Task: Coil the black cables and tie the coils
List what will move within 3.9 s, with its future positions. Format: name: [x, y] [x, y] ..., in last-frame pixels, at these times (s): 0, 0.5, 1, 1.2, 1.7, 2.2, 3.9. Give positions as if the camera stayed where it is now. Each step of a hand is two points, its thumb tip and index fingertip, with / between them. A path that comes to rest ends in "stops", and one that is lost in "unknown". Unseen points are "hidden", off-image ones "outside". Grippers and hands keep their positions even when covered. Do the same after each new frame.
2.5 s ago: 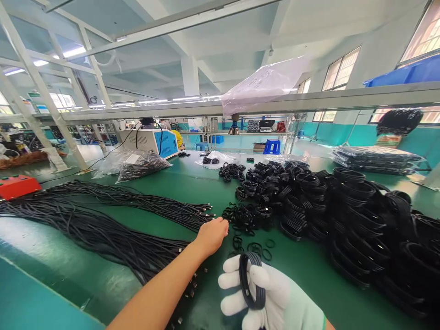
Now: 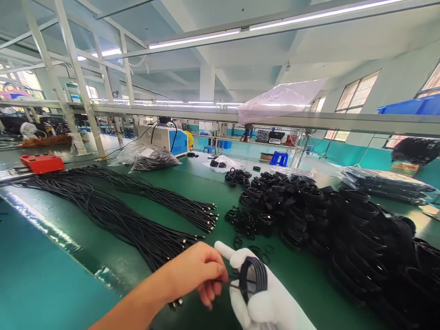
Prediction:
black cable: [253, 279] [239, 281] [235, 289] [236, 287] [230, 280] [226, 271] [223, 271]
small black elastic band: [235, 284] hidden hidden hidden [229, 276] hidden [223, 269]
left hand: [209, 284]/[213, 290] [208, 271]/[230, 262] [200, 271]/[219, 265] [201, 269]/[218, 263] [211, 264]/[220, 256] [213, 276]/[209, 276] [201, 272]/[210, 251]
right hand: [232, 308]/[216, 267] [218, 296]/[202, 281] [223, 276]/[208, 284] [225, 270]/[204, 277] [222, 253]/[199, 273] [207, 292]/[202, 261] [222, 260]/[201, 263]

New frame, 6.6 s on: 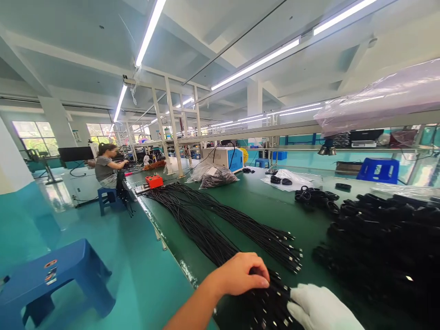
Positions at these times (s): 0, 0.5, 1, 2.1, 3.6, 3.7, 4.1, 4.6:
black cable: [275, 287] [245, 260] [353, 322] outside outside outside outside outside
left hand: [245, 269]/[247, 270] [239, 244]/[239, 238] [311, 289]/[319, 306] outside [317, 317]/[313, 329] [291, 318]/outside outside [296, 315]/outside

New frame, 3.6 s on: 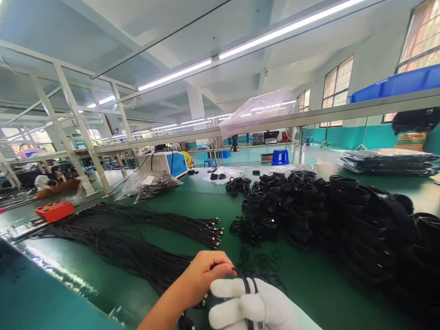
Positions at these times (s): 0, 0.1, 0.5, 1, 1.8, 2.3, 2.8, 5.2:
black cable: [249, 291] [257, 290] [248, 308] [257, 292] [241, 314] [256, 278] [241, 317] outside
left hand: [215, 271]/[215, 281] [207, 282]/[209, 297] [228, 308]/[218, 309] [208, 278]/[214, 290] [218, 291]/[214, 298] [215, 308]/[219, 322] [224, 310]/[214, 302] outside/[237, 319]
right hand: [237, 307]/[219, 297] [238, 274]/[234, 273] [226, 304]/[208, 305] [240, 279]/[224, 268] [225, 327]/[210, 314] [236, 260]/[224, 250] [221, 325]/[202, 324] outside

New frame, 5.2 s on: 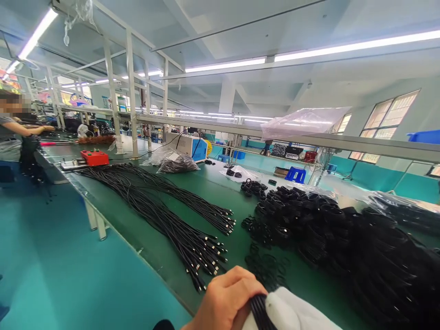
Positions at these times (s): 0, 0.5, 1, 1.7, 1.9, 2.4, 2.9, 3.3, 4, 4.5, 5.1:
black cable: [261, 312] [251, 298] [254, 287] [243, 295] [249, 286] [254, 292] [247, 301] [286, 271] [277, 270] [270, 276] [268, 281]
small black elastic band: hidden hidden hidden hidden hidden hidden hidden hidden [247, 266] [249, 280] [253, 294]
left hand: [241, 297]/[254, 295] [230, 280]/[246, 288] [224, 270]/[233, 263] [218, 273]/[229, 277] [219, 277]/[229, 274] [220, 274]/[227, 265] [222, 281]/[225, 281] [221, 261]/[221, 266] [239, 259]/[228, 263] [241, 265]/[229, 279] [223, 301]/[229, 308]
right hand: [249, 322]/[227, 308] [239, 282]/[223, 264] [238, 288]/[217, 279] [222, 295]/[212, 294] [226, 274]/[216, 276] [233, 282]/[221, 282] [224, 301]/[217, 304] [273, 253]/[253, 251] [254, 256]/[247, 251] [253, 269]/[239, 263] [245, 284]/[242, 274]

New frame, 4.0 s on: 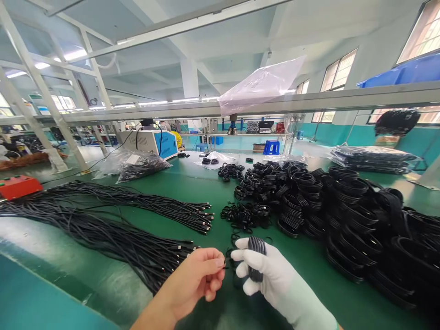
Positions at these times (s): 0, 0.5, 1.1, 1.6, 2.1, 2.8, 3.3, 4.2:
black cable: [256, 258] [251, 266] [248, 274] [238, 277] [259, 293] [241, 286] [236, 290] [225, 272]
small black elastic band: [225, 266] [229, 281] [237, 293] [244, 301] [244, 311] hidden hidden hidden
left hand: [215, 263]/[206, 268] [217, 270]/[210, 285] [204, 317]/[211, 324] [227, 319]/[227, 269] [212, 293]/[217, 309] [205, 269]/[229, 266] [205, 266]/[224, 262] [215, 277]/[210, 278]
right hand: [230, 253]/[226, 245] [232, 268]/[219, 260] [225, 289]/[221, 276] [214, 304]/[211, 246] [234, 328]/[220, 280] [224, 262]/[209, 287] [222, 269]/[203, 278] [209, 293]/[203, 259]

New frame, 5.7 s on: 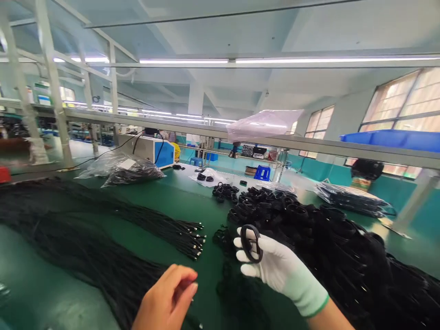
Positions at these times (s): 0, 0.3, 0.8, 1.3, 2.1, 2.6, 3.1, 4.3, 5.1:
black cable: [251, 244] [230, 282] [224, 286] [224, 291] [254, 201] hidden hidden hidden hidden
black cable: hidden hidden hidden hidden hidden hidden hidden [135, 249] [188, 223]
small black elastic band: [250, 242] [229, 278] [223, 283] [223, 287] hidden hidden hidden hidden hidden
left hand: [182, 283]/[185, 286] [204, 289]/[214, 261] [197, 296]/[206, 264] [195, 303]/[205, 267] unknown
right hand: [242, 239]/[229, 234] [218, 273]/[204, 283] [209, 319]/[207, 295] [226, 272]/[208, 301] [237, 210]/[239, 198] unknown

